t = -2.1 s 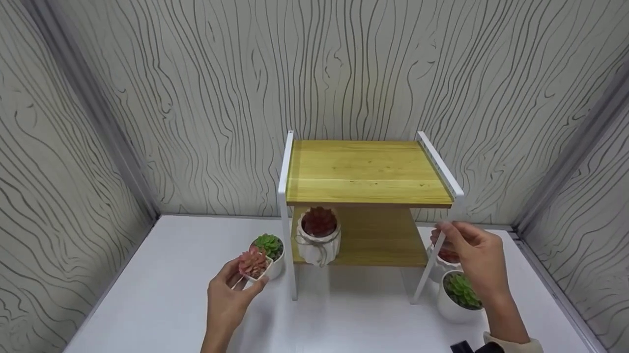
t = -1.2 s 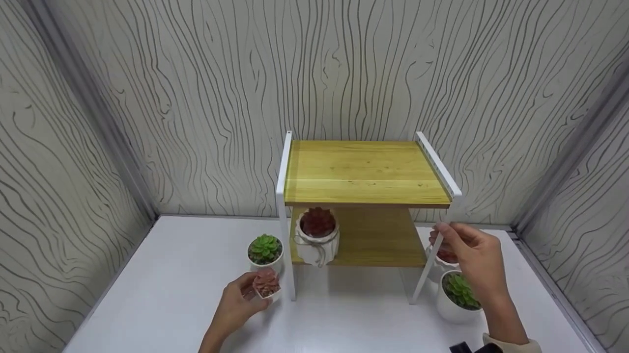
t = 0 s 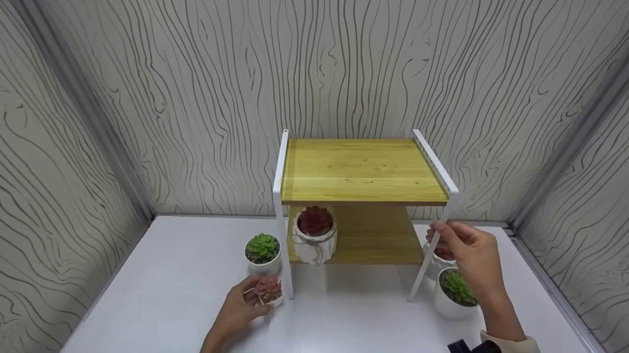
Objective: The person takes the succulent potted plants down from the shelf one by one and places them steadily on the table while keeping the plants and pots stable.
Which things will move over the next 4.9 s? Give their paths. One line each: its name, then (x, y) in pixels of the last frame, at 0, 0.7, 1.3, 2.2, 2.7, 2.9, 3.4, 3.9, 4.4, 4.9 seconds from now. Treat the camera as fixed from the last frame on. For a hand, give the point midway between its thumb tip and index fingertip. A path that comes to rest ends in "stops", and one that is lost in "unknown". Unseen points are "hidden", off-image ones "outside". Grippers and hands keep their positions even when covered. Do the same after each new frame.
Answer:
left hand: (278, 301) (277, 302) (276, 296) (280, 272) (294, 263) (302, 259) (316, 254) (328, 253) (328, 248) (325, 245)

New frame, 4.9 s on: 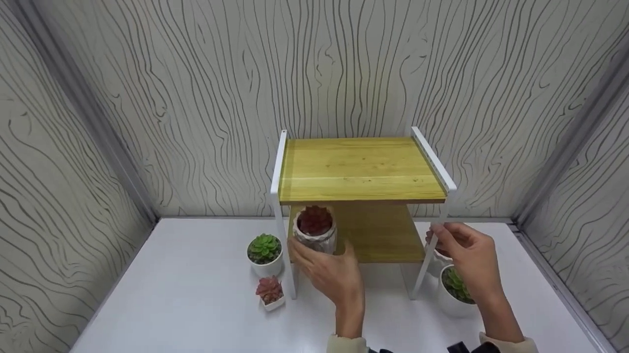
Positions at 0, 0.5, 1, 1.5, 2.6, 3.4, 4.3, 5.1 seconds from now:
dark red succulent in round scalloped white pot: (314, 233) (315, 233) (315, 232) (316, 232) (319, 243) (288, 254) (248, 248) (231, 242)
left hand: (326, 245) (321, 244) (320, 241) (321, 241) (324, 252) (296, 259) (258, 254) (243, 248)

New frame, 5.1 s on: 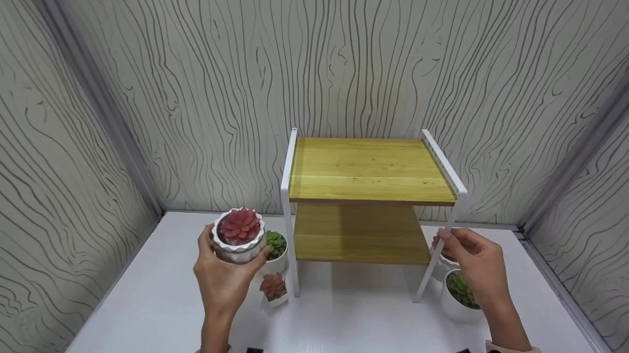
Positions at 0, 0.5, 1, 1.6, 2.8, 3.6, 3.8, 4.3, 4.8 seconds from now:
dark red succulent in round scalloped white pot: (239, 236) (235, 236) (232, 239) (230, 248) (228, 263) (236, 273) stops
left hand: (250, 244) (244, 244) (243, 247) (242, 256) (241, 270) (249, 280) stops

